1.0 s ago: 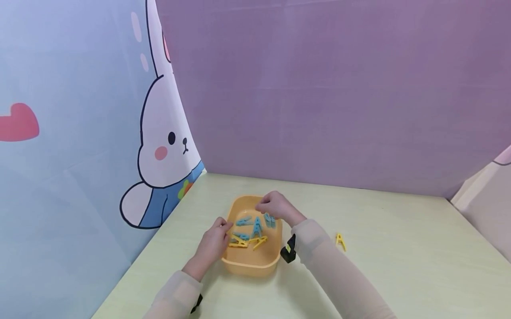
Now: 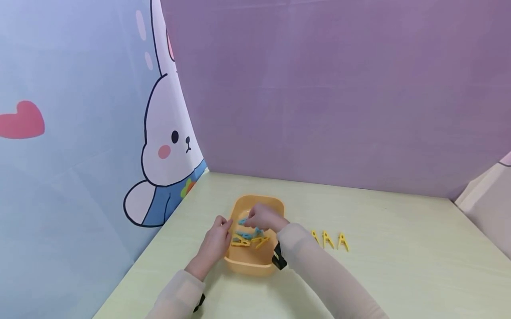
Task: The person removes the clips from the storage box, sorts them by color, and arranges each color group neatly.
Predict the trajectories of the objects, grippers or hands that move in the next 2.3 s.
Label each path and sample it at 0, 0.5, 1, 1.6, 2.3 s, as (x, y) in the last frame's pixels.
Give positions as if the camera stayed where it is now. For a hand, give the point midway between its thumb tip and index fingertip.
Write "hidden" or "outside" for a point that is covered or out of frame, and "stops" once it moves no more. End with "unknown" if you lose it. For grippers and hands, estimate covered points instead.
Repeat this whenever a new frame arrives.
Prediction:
right hand: (244, 226) (243, 229) (235, 231) (242, 229) (237, 237)

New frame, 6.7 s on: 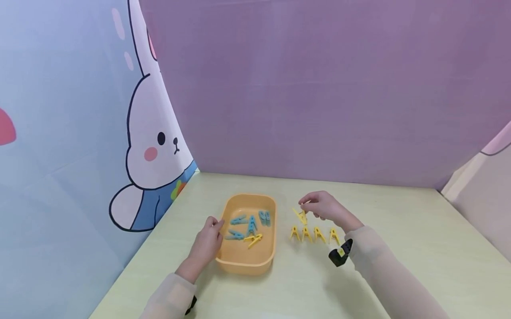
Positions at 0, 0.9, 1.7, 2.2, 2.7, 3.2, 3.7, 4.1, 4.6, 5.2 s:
yellow clothes clip: (301, 216) (321, 216) (332, 220) (342, 221) (346, 227) (347, 231) stops
right hand: (299, 206) (321, 207) (337, 217) (347, 228) (352, 233) (353, 236) (354, 241) (349, 249) (344, 248) (344, 247)

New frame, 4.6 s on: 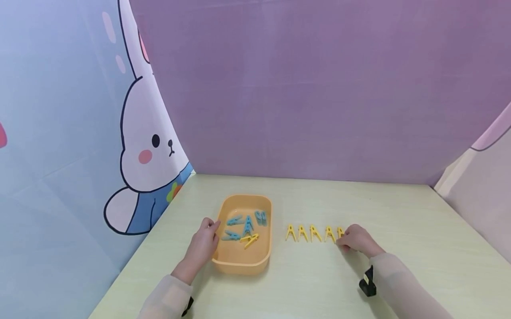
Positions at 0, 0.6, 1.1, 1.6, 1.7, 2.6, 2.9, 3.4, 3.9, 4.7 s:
right hand: (339, 246) (339, 245) (337, 244) (337, 242) (337, 242) (328, 234) (324, 229) (313, 220) (300, 214) (276, 216)

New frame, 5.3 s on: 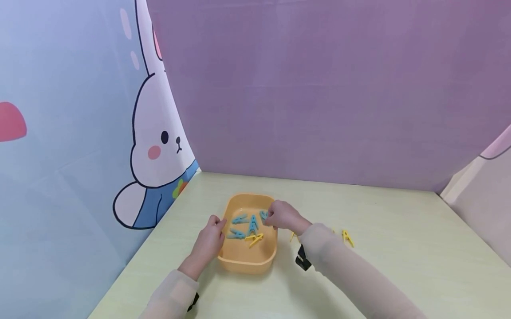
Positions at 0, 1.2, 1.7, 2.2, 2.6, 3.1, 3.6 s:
right hand: (267, 225) (255, 242) (252, 245) (250, 243) (249, 243) (252, 245) (258, 234)

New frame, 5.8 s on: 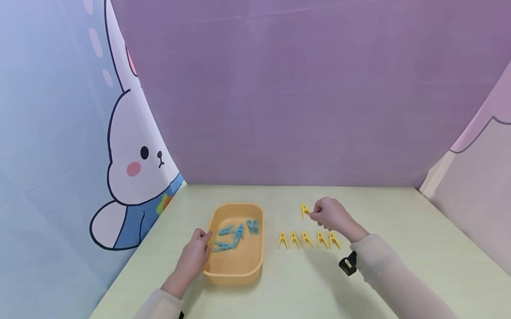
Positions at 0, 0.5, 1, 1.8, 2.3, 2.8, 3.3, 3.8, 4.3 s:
yellow clothes clip: (305, 211) (319, 213) (332, 217) (344, 225) (345, 230) (345, 237) stops
right hand: (313, 219) (325, 220) (340, 225) (351, 233) (352, 239) (353, 244) stops

